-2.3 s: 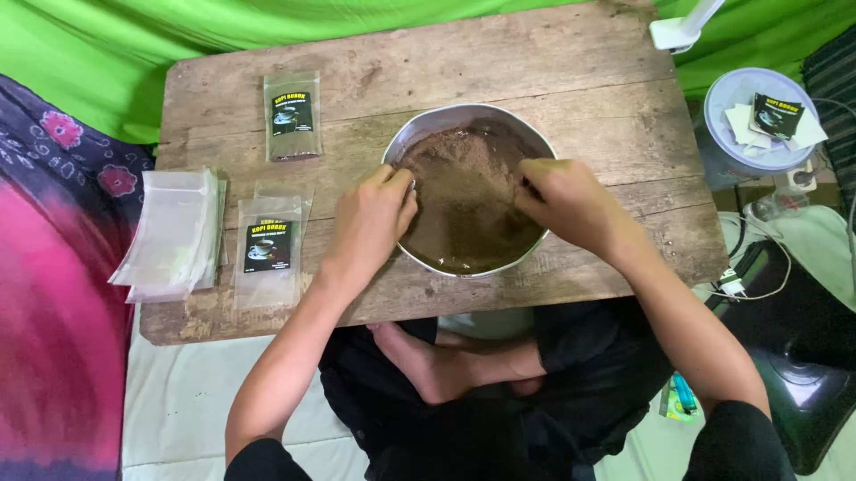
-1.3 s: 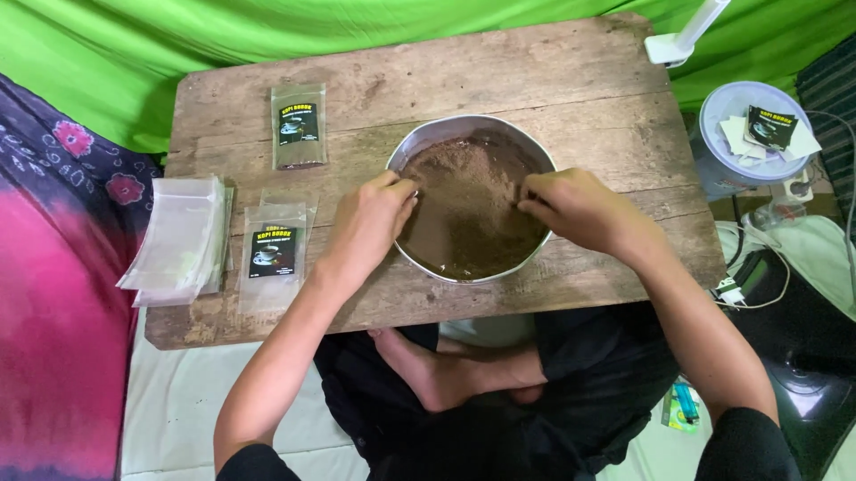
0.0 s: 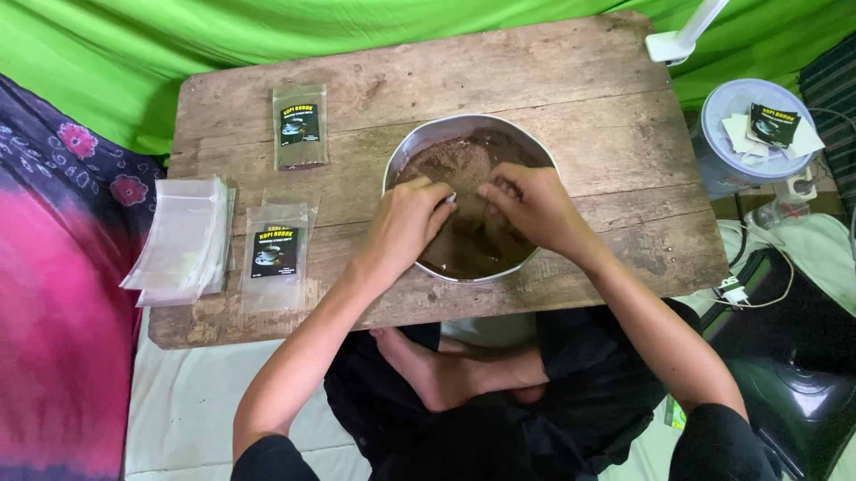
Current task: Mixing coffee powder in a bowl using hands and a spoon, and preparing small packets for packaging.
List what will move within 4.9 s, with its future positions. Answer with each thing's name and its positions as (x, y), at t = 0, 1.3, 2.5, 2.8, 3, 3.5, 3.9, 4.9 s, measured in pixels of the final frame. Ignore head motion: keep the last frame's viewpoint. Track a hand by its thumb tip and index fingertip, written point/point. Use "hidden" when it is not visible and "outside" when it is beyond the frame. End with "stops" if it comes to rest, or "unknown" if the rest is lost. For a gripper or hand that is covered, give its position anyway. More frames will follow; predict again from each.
small white spoon: (451, 198) (428, 196) (430, 197) (451, 235) (442, 198) (443, 192) (444, 203) (443, 184)
left hand: (447, 207)/(448, 205) (430, 206)/(430, 198) (431, 208)/(434, 203) (455, 228)/(456, 227) (444, 210)/(447, 202) (445, 202)/(446, 193) (441, 212)/(438, 211) (414, 185)/(416, 183)
right hand: (479, 196)/(487, 196) (475, 191)/(483, 205) (483, 198)/(484, 205) (471, 216)/(490, 225) (509, 193)/(508, 192) (509, 196)/(511, 195) (495, 211)/(507, 217) (530, 172)/(536, 174)

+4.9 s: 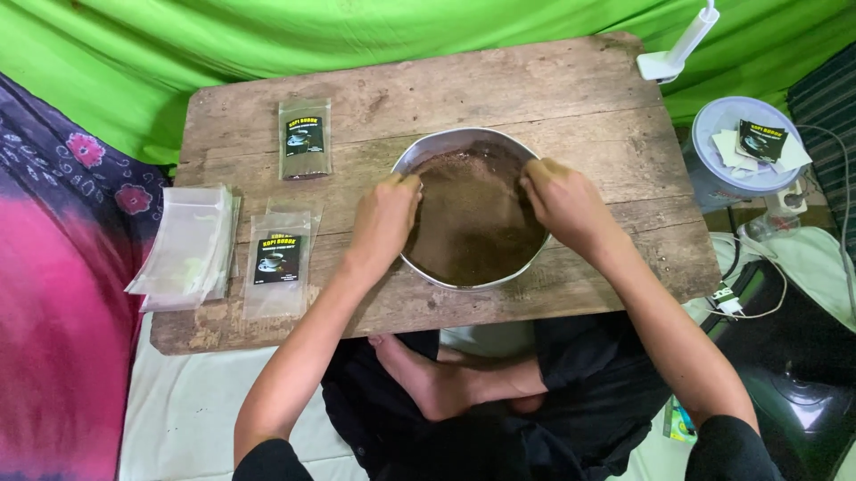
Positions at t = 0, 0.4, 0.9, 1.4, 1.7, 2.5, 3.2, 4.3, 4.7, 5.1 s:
small white spoon: (444, 193) (443, 184) (441, 186) (444, 182) (442, 176) (435, 164) hidden hidden (451, 211) (421, 201)
left hand: (416, 195)/(417, 193) (441, 195)/(444, 190) (441, 197)/(445, 190) (445, 190)/(448, 185) (424, 181)/(427, 181) (432, 170)/(441, 167) (430, 151)/(437, 148) (421, 195)/(424, 196) (452, 222)/(442, 224) (419, 213)/(422, 206)
right hand: (526, 182)/(532, 184) (503, 189)/(503, 189) (501, 191)/(501, 194) (494, 187)/(494, 188) (500, 175)/(504, 177) (502, 168)/(498, 172) (484, 150)/(484, 150) (520, 200)/(532, 205) (487, 227)/(505, 225) (529, 196)/(538, 199)

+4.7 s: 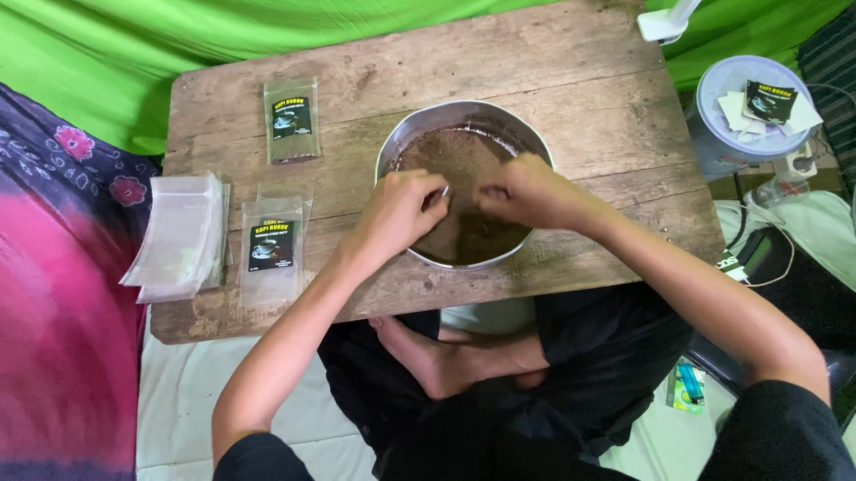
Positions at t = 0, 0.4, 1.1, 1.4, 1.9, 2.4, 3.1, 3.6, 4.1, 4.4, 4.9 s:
small white spoon: (445, 192) (413, 183) (443, 211) (454, 241) (451, 233) (440, 219) (425, 236) (401, 188) (413, 165) (440, 173) (425, 167)
small metal spoon: hidden hidden (482, 226) (476, 240) (475, 244) (478, 224) hidden hidden hidden hidden hidden
left hand: (447, 204)/(437, 206) (411, 195)/(414, 188) (445, 209)/(446, 204) (456, 232)/(454, 229) (455, 224)/(454, 223) (444, 216)/(443, 210) (428, 228)/(429, 222) (399, 196)/(401, 190) (412, 173)/(416, 167) (439, 181)/(443, 173) (442, 141)/(449, 138)
right hand: (483, 207)/(502, 205) (526, 173)/(535, 176) (474, 213)/(483, 214) (466, 228)/(478, 237) (471, 217)/(480, 226) (468, 207)/(490, 209) (496, 216)/(507, 213) (520, 191)/(530, 190) (515, 160)/(523, 163) (495, 181)/(503, 184) (462, 142)/(457, 146)

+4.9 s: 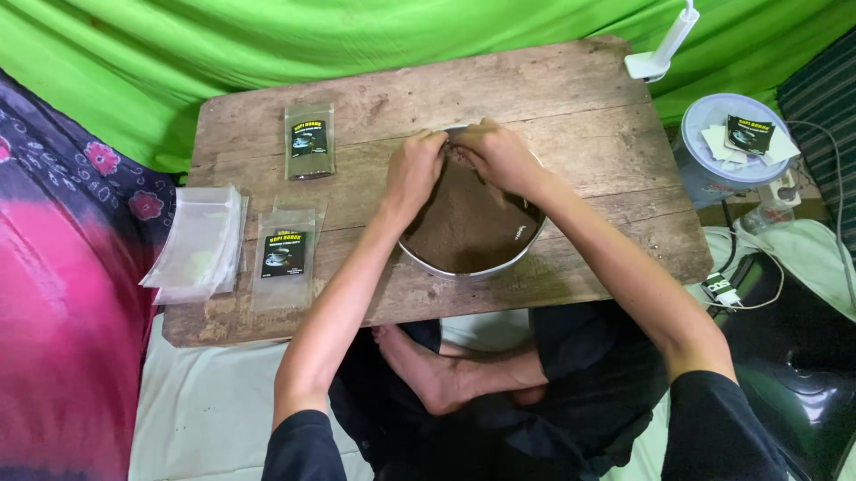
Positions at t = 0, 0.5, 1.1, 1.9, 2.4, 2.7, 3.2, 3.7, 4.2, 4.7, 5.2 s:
small white spoon: (427, 169) (413, 163) (408, 171) (440, 184) (428, 194) (422, 187) (415, 187) (419, 202) (432, 191) (430, 202) (414, 200)
small metal spoon: hidden hidden hidden hidden hidden (505, 193) (482, 195) (488, 191) (493, 186) (489, 197) (489, 197)
left hand: (443, 148)/(449, 146) (411, 169)/(417, 168) (407, 179)/(407, 180) (438, 194)/(440, 188) (427, 201)/(428, 196) (424, 185)/(427, 180) (417, 188)/(419, 182) (422, 201)/(423, 195) (433, 186)/(435, 180) (431, 198)/(434, 192) (414, 198)/(417, 191)
right hand: (460, 146)/(455, 150) (515, 165)/(514, 171) (510, 169)/(522, 175) (497, 182)/(509, 190) (501, 197)/(506, 195) (502, 175)/(504, 174) (484, 185)/(487, 183) (486, 179)/(483, 179) (503, 179)/(498, 172) (491, 190)/(498, 189) (489, 187)/(499, 186)

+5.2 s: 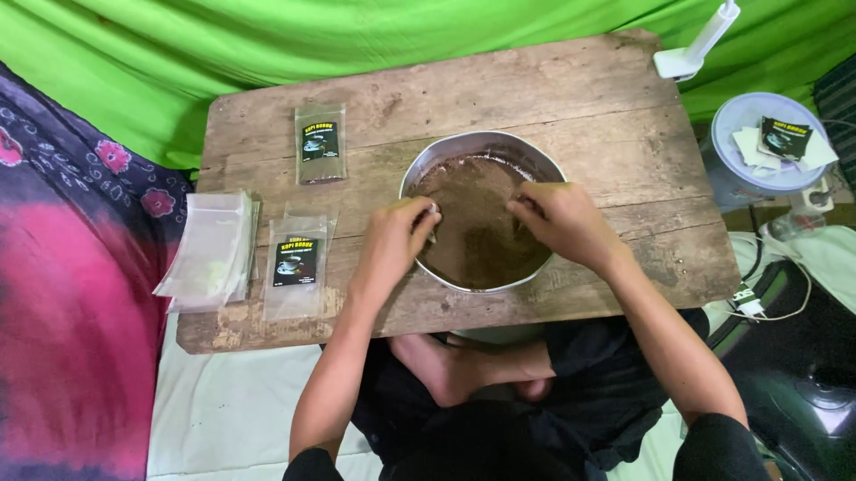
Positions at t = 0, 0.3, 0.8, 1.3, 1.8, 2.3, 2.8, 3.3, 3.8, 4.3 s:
small white spoon: (433, 223) (443, 216) (458, 217) (453, 220) (452, 223) (432, 242) (453, 226) (456, 233) (463, 247) (439, 246)
small metal spoon: (514, 220) (523, 203) (514, 208) (503, 214) (497, 217) (522, 222) (507, 227) (504, 228) (495, 248) (507, 239)
left hand: (434, 221)/(436, 213) (443, 214)/(445, 206) (462, 211)/(463, 206) (458, 215)/(457, 209) (456, 217)/(457, 211) (433, 237)/(436, 230) (456, 223)/(456, 216) (458, 228)/(458, 222) (465, 242)/(466, 233) (441, 241)/(442, 236)
right hand: (514, 210)/(525, 208) (521, 189)/(523, 187) (510, 200)/(510, 195) (503, 205)/(503, 200) (494, 205)/(510, 204) (526, 211)/(532, 210) (501, 210)/(514, 223) (502, 214)/(509, 223) (486, 236)/(504, 249) (510, 233)/(526, 233)

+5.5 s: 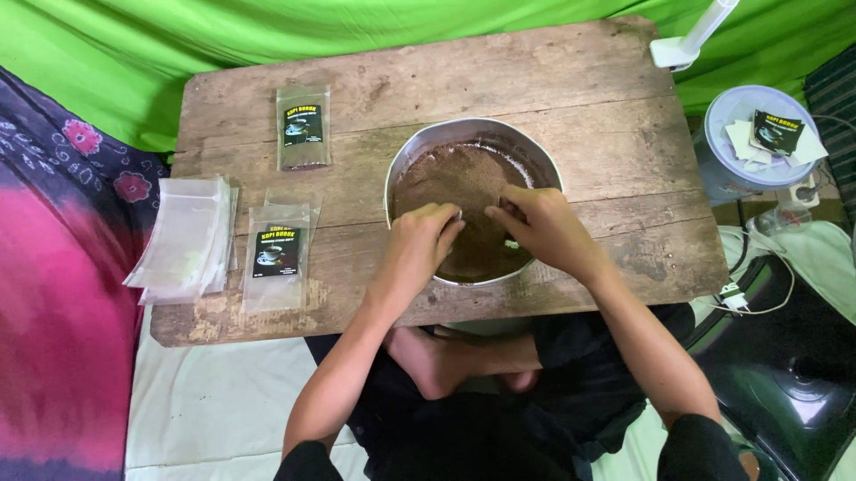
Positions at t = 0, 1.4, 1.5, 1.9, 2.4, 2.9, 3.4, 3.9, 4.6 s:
small white spoon: (459, 216) (449, 188) (454, 185) (454, 189) (471, 261) (462, 254) (451, 231) (442, 212) (447, 247)
small metal spoon: hidden (506, 201) (490, 184) (504, 180) (494, 248) (498, 235) (502, 222) (510, 207) (484, 244)
left hand: (458, 228)/(457, 220) (449, 185)/(452, 176) (452, 185)/(456, 175) (453, 188)/(457, 179) (475, 253)/(476, 246) (463, 249)/(465, 242) (454, 228)/(453, 221) (443, 208)/(444, 200) (450, 241)/(451, 235)
right hand: (492, 213)/(509, 217) (502, 180)/(495, 179) (507, 173)/(500, 174) (524, 168)/(520, 169) (499, 239)/(513, 240) (495, 237)/(507, 243) (507, 209)/(513, 214) (508, 190)/(514, 198) (476, 231)/(487, 237)

